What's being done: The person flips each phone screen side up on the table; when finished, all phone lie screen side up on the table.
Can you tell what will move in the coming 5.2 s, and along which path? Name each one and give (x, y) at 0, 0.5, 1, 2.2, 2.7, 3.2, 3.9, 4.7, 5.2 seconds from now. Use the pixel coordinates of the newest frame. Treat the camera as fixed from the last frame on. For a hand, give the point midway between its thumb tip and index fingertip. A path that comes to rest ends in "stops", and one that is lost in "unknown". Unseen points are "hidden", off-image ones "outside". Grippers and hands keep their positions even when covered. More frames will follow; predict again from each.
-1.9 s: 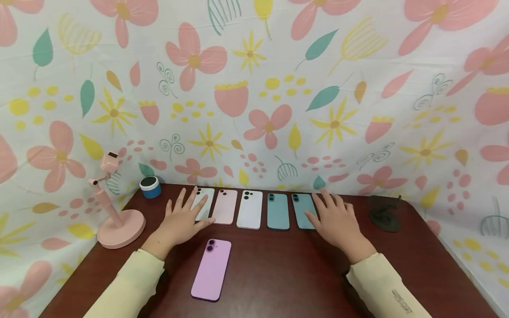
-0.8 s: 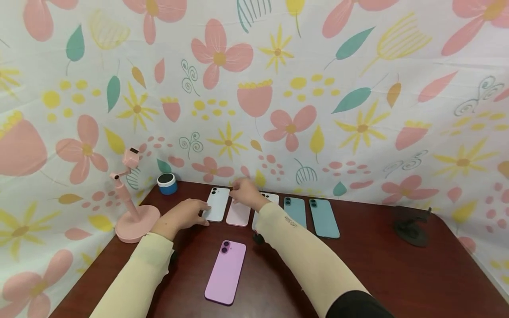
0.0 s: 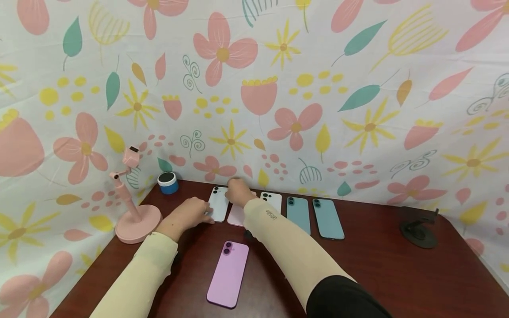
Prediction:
left hand: (221, 217) (220, 218) (219, 217) (218, 217) (222, 216) (225, 210) (226, 208) (221, 203) (214, 204)
right hand: (237, 193) (238, 193) (239, 191) (239, 182) (238, 183) (237, 182) stops

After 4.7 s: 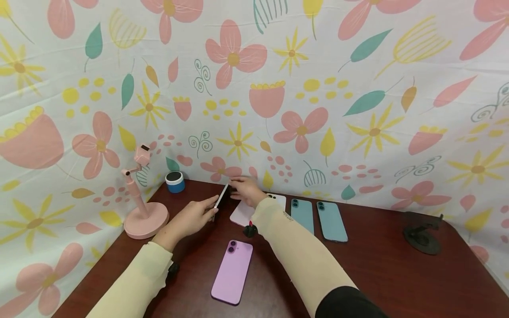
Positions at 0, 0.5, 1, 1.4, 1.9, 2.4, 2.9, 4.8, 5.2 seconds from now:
left hand: (227, 203) (219, 204) (216, 205) (217, 211) (217, 214) (216, 216) (232, 209) (245, 224) (245, 223)
right hand: (238, 179) (238, 181) (238, 184) (236, 189) (237, 191) (237, 189) (250, 169) unknown

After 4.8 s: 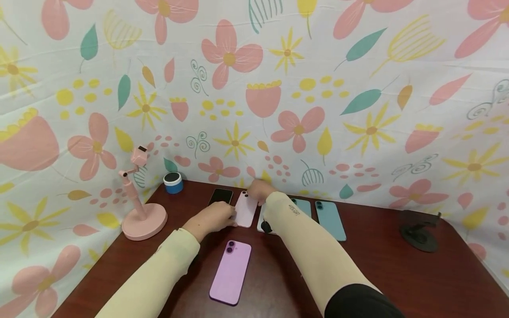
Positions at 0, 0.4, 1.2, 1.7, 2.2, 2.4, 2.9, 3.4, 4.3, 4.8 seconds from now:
left hand: (243, 224) (243, 223) (243, 223) (243, 225) (249, 222) (250, 224) (253, 220) (254, 208) (249, 207) (246, 209)

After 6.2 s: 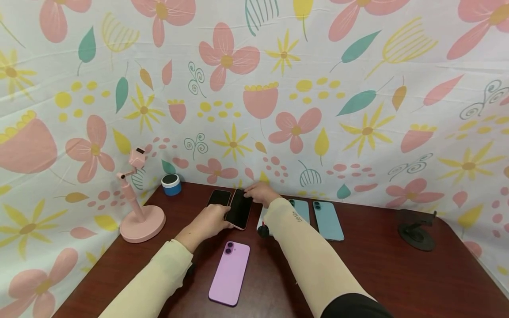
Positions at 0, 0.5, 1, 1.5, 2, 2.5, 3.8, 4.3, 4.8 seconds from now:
white triple-camera phone: (262, 217) (262, 217) (262, 217) (262, 217) (262, 217) (262, 217) (274, 213) stops
left hand: (240, 217) (241, 219) (242, 221) (249, 212) (267, 217) (273, 225) (268, 234) stops
right hand: (252, 192) (252, 195) (254, 197) (268, 183) (287, 190) (290, 196) (285, 197) stops

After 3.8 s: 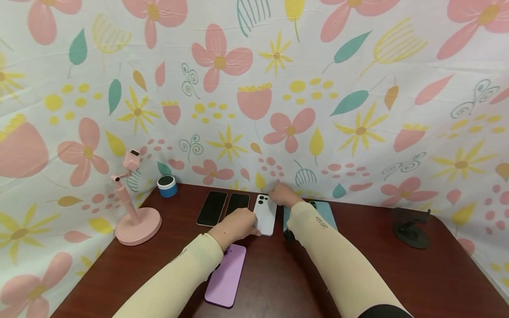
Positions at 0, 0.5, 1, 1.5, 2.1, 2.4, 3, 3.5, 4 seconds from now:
left hand: (264, 234) (264, 234) (263, 233) (264, 232) (267, 230) (271, 228) (276, 217) (276, 211) (273, 210)
right hand: (281, 197) (281, 196) (281, 193) (284, 185) (282, 190) (281, 187) stops

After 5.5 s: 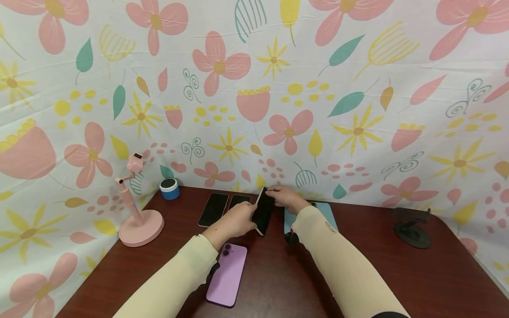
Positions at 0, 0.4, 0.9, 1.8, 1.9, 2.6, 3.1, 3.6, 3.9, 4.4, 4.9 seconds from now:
left hand: (265, 215) (262, 219) (265, 224) (266, 225) (268, 222) (296, 219) (300, 229) (297, 239) stops
right hand: (275, 191) (273, 196) (273, 199) (273, 196) (275, 193) (298, 184) (304, 192) (308, 198) stops

